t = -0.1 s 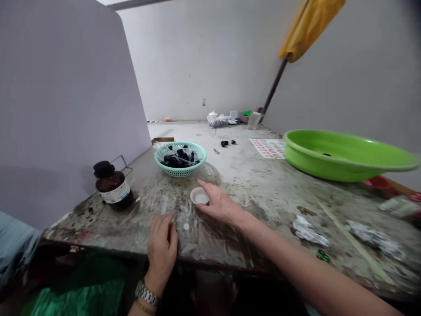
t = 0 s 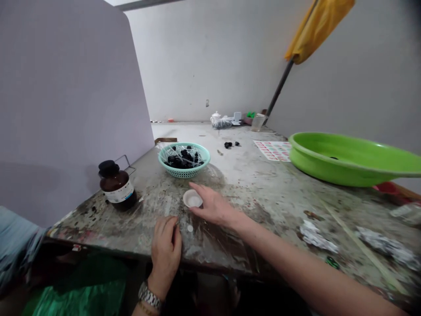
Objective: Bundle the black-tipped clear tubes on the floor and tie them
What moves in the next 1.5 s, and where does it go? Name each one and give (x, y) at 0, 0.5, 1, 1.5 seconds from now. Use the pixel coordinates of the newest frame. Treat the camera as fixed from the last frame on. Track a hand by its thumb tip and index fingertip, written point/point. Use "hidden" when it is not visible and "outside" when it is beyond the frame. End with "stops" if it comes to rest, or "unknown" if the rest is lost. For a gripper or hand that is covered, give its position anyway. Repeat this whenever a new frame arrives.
small white dish: (193, 199) (151, 182) (141, 174) (144, 172)
right hand: (192, 207)/(190, 183) (148, 188)/(149, 172) (136, 181)/(142, 167) (179, 168)/(178, 166)

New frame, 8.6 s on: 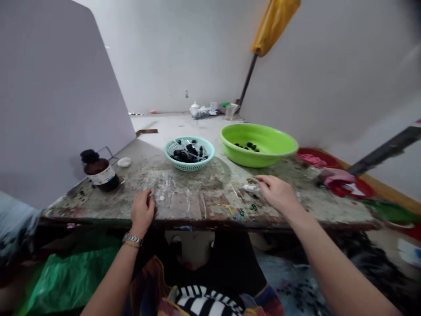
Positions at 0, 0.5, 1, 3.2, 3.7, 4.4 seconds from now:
left hand: (152, 197)/(154, 191) (150, 198)/(153, 191) (147, 197)/(146, 189) (96, 176)/(95, 178) (97, 171)/(95, 170) (81, 183)/(81, 185)
right hand: (260, 182)/(253, 179) (230, 188)/(227, 187) (199, 201)/(195, 200) unknown

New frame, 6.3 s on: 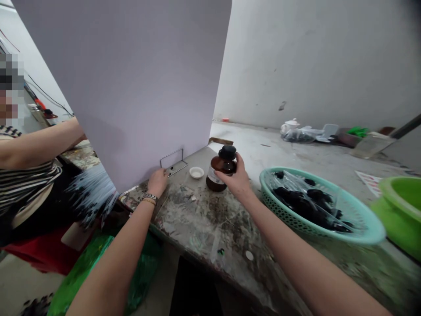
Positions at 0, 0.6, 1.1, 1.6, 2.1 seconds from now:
left hand: (168, 174)/(168, 172) (171, 173)/(171, 174) (175, 164)/(173, 166) (173, 169)/(176, 169) (187, 177)/(186, 179)
right hand: (215, 171)/(235, 153) (219, 169)/(241, 153) (228, 211)/(230, 189) (228, 218)/(225, 198) (233, 220)/(229, 201)

